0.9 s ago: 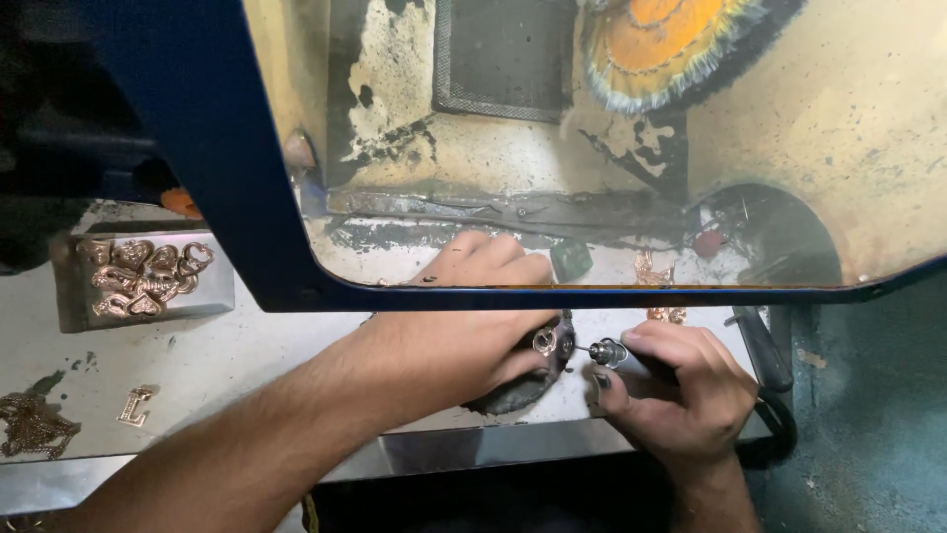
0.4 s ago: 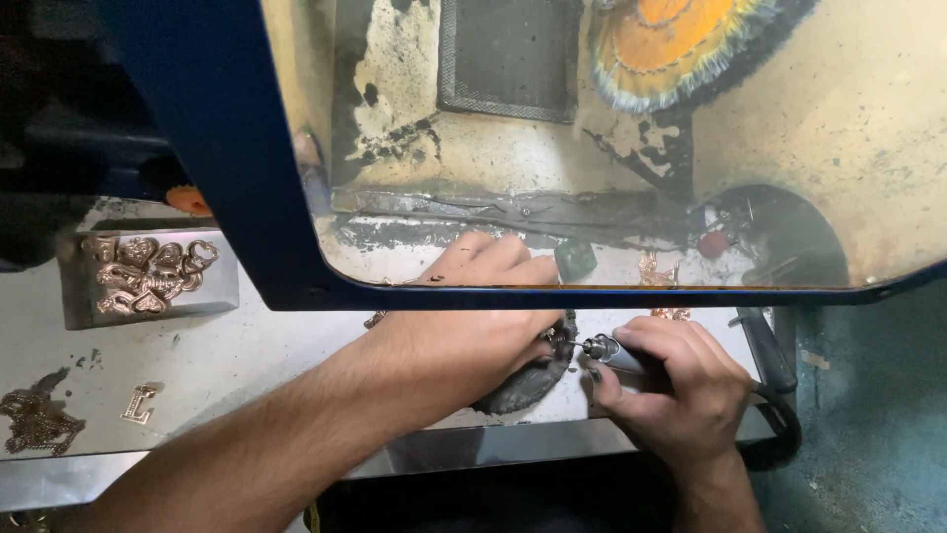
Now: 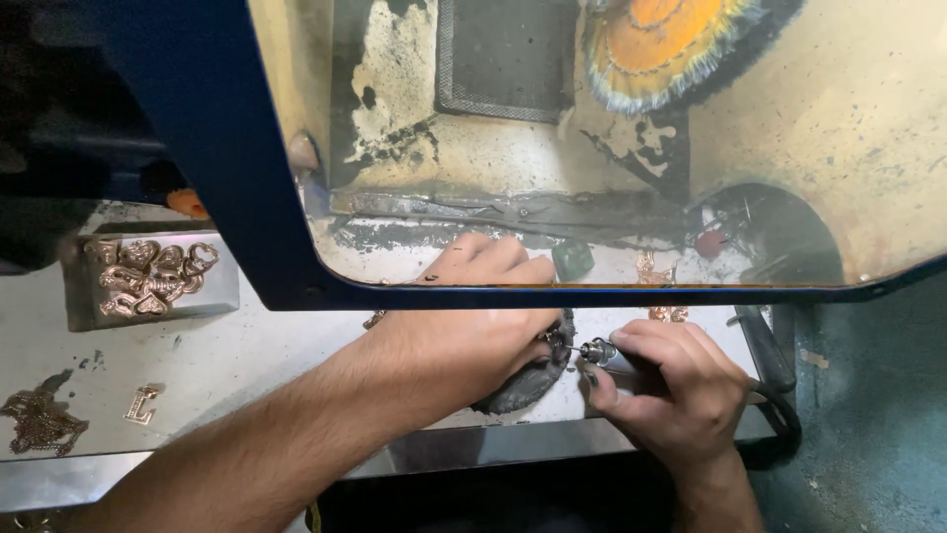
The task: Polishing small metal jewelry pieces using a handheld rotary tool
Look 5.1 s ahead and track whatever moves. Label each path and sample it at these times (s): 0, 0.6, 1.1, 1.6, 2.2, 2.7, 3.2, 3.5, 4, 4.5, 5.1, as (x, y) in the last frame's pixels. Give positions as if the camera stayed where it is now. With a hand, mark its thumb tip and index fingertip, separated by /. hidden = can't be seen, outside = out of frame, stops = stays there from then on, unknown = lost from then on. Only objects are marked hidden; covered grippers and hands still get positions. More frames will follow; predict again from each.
gray handheld rotary tool: (629, 361) (637, 360) (626, 367) (637, 367) (651, 347) (671, 339) (629, 376) (627, 377) (650, 378) (629, 374) (625, 365)
left hand: (548, 335)/(530, 320) (547, 329)/(528, 336) (523, 308)/(522, 334) (540, 320)/(524, 340) (545, 329)/(526, 339) (561, 344)/(527, 338) (542, 328)/(519, 338) (534, 320)/(513, 346) (550, 332)/(527, 346) (550, 345)/(522, 337) (531, 329)/(511, 327)
right hand: (587, 370)/(621, 337) (596, 370)/(631, 338) (587, 372)/(616, 340) (594, 374)/(630, 342) (612, 341)/(650, 316) (638, 328)/(673, 309) (601, 379)/(632, 351) (600, 380)/(628, 355) (626, 377)/(652, 357) (606, 376)/(633, 348) (613, 370)/(632, 337)

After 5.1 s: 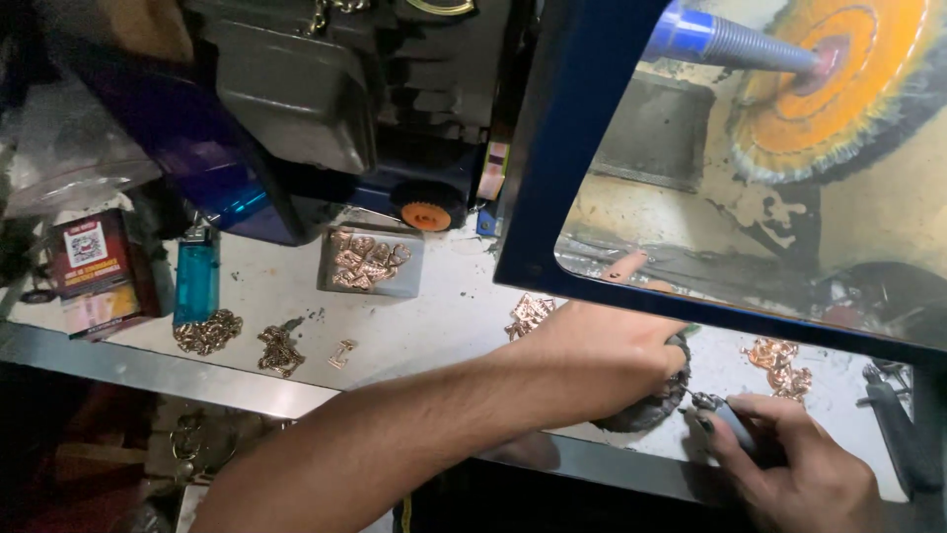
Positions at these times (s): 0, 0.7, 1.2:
left hand: (653, 358)/(633, 353) (658, 371)/(646, 379) (655, 363)/(647, 378)

